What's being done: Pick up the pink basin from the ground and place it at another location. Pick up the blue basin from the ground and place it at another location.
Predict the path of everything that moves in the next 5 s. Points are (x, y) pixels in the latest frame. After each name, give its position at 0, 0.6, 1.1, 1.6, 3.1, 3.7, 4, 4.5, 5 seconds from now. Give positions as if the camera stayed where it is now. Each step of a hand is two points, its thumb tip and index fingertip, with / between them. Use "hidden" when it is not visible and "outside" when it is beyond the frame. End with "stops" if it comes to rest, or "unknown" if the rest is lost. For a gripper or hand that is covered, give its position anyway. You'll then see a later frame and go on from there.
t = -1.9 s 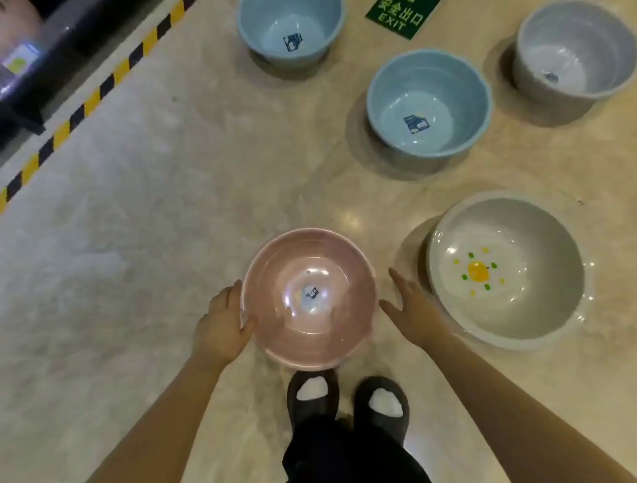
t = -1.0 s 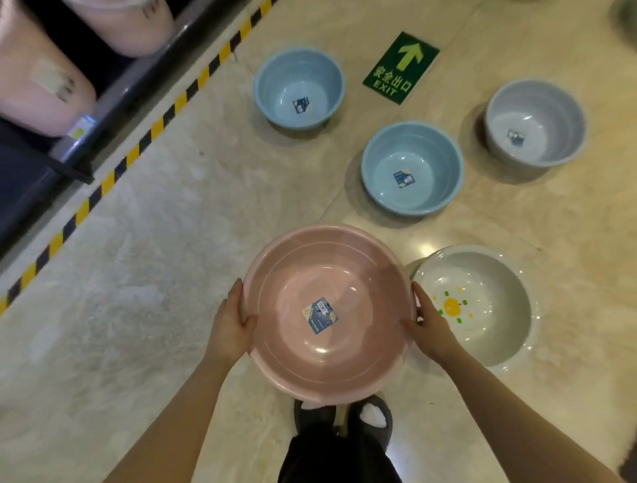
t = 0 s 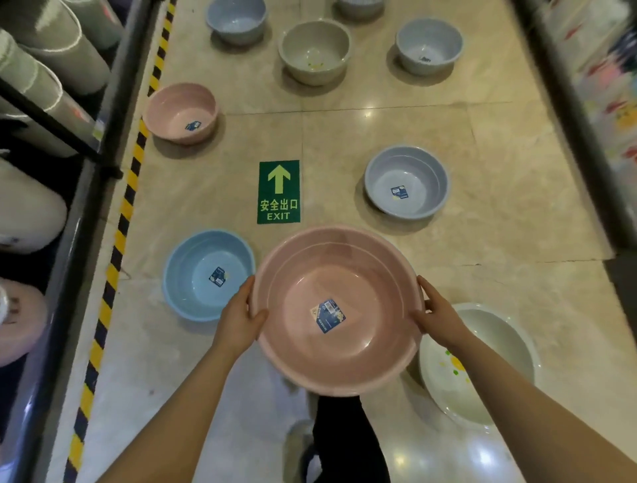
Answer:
pink plastic basin: (336, 310) (364, 278) (353, 283) (359, 282) (359, 282) (359, 282) (359, 282) hidden hidden
light blue plastic basin: (208, 275) (208, 275) (208, 275) (208, 275) (211, 275) (197, 244) (194, 215) (312, 243) (367, 268)
left hand: (265, 310)/(253, 274) (323, 267)/(317, 242) (321, 274)/(311, 255) (275, 236)/(258, 215) (168, 281)/(161, 256) (145, 243)/(139, 207) (127, 201)/(127, 150) (249, 226)/(249, 171) (318, 263)/(316, 224)
right hand: (411, 311)/(417, 275) (412, 288)/(421, 268) (394, 291)/(402, 282) (382, 236)/(388, 213) (242, 278)/(252, 257) (246, 259)/(258, 229) (252, 249)/(277, 208) (379, 285)/(404, 245) (416, 294)/(433, 265)

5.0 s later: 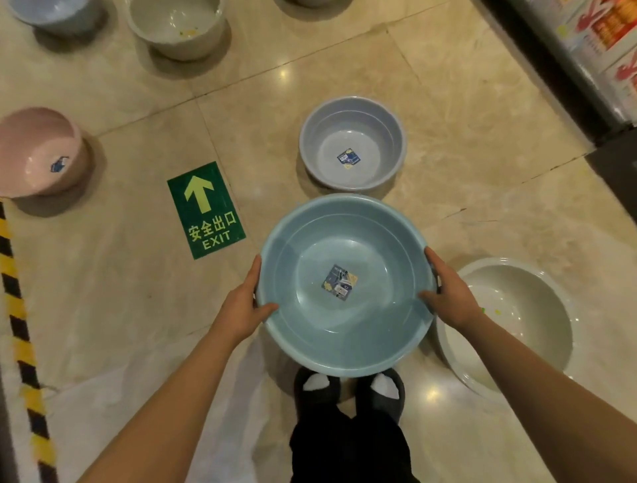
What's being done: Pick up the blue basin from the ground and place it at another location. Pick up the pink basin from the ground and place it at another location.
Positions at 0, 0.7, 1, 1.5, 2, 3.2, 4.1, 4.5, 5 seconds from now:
light blue plastic basin: (346, 284) (334, 289) (332, 290) (332, 290) (332, 290) hidden hidden hidden hidden
pink plastic basin: (38, 152) (38, 152) (38, 152) (38, 152) (38, 152) (38, 152) (38, 152) (41, 154) outside
left hand: (280, 303)/(257, 252) (293, 297)/(281, 271) (271, 268)/(252, 244) outside unknown
right hand: (420, 295)/(426, 248) (381, 295)/(390, 270) (399, 262)/(402, 236) outside unknown

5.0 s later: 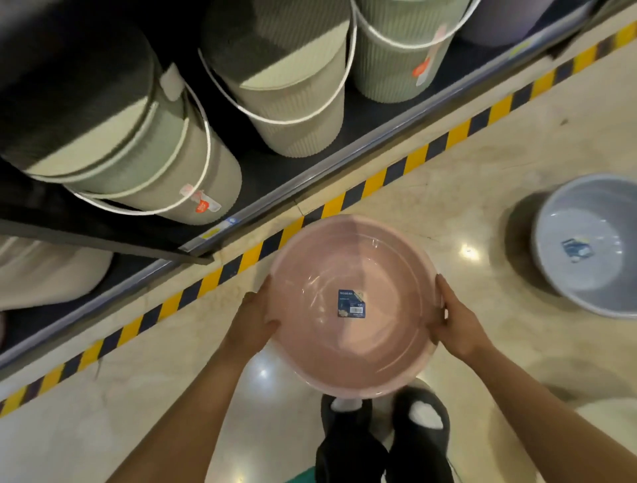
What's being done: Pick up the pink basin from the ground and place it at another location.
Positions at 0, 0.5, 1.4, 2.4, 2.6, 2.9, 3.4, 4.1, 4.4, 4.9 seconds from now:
pink plastic basin: (352, 305) (549, 235) outside (607, 255) outside outside outside outside outside outside
left hand: (278, 319)/(266, 270) (438, 209)/(448, 127) (599, 206)/(631, 163) (582, 212)/(598, 175) outside outside outside outside outside outside
right hand: (427, 320)/(440, 274) outside outside outside outside outside outside outside outside outside

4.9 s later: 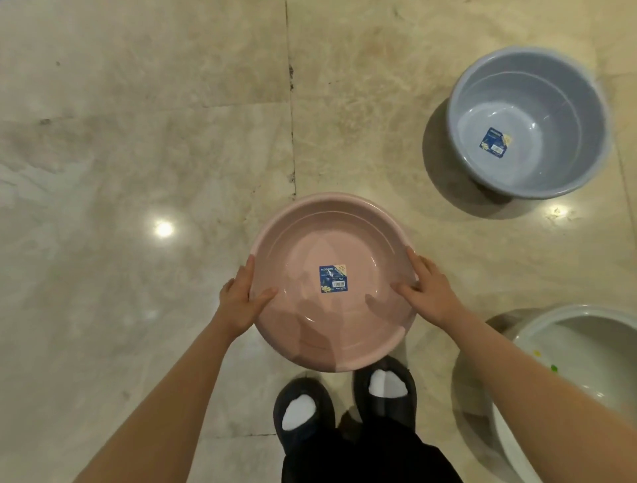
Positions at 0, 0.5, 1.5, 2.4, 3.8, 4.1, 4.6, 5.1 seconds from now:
pink plastic basin: (333, 282) (335, 287) (505, 99) (496, 158) outside hidden hidden outside
left hand: (278, 285)/(250, 252) (274, 274)/(240, 237) outside (517, 78)/(499, 53) unknown
right hand: (393, 283)/(409, 245) (398, 271)/(419, 238) outside (615, 146)/(626, 154) unknown

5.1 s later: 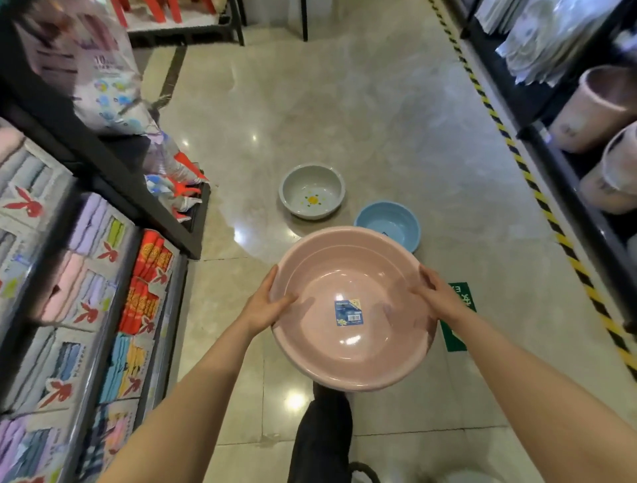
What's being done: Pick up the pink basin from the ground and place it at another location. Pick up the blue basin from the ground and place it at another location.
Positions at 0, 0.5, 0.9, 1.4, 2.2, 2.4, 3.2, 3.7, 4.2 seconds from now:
pink plastic basin: (353, 308) (363, 278) (359, 300) (349, 311) stops
left hand: (296, 293)/(275, 262) (329, 258)/(314, 236) (334, 289)/(322, 268) (331, 297)/(319, 285) (364, 211)/(355, 189) (388, 204)/(376, 183) (470, 159)/(443, 146) (424, 137)/(397, 133) (420, 156)/(395, 165)
right hand: (409, 287)/(417, 265) (408, 272)/(416, 257) (393, 295)/(400, 285) (378, 314)/(386, 302) (452, 226)/(464, 203) (487, 218)/(497, 192) (555, 146)/(547, 127) (480, 115)/(466, 102) (435, 120)/(413, 116)

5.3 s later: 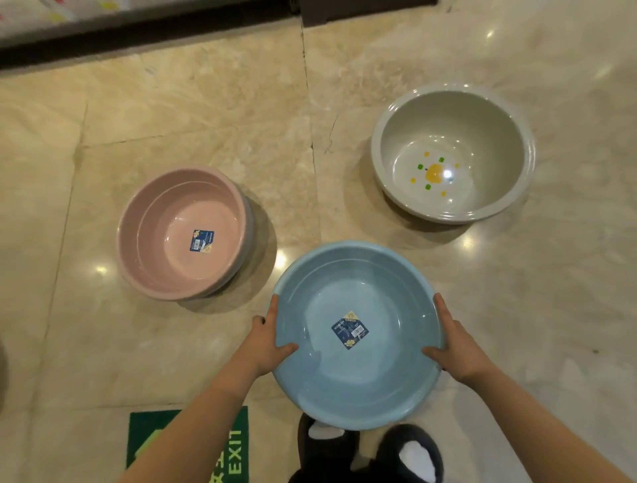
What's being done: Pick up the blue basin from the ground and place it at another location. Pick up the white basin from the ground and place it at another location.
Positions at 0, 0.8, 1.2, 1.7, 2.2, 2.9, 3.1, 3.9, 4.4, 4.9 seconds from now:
light blue plastic basin: (356, 335) (165, 204) (112, 195) (176, 229) stops
left hand: (300, 342)/(272, 291) (63, 248)/(4, 179) (37, 236)/outside (141, 255)/(106, 236) (97, 197)/(80, 172) (350, 55)/(310, 23) (470, 65)/(416, 37) (509, 6)/outside (462, 130)/(415, 124) (407, 197)/(373, 169)
right hand: (421, 347)/(438, 290) (277, 187)/(250, 73) (177, 178)/(185, 109) (214, 224)/(236, 194) (193, 172)/(209, 138) (504, 87)/(518, 34) outside outside (589, 77)/(570, 45) (505, 142)/(496, 101)

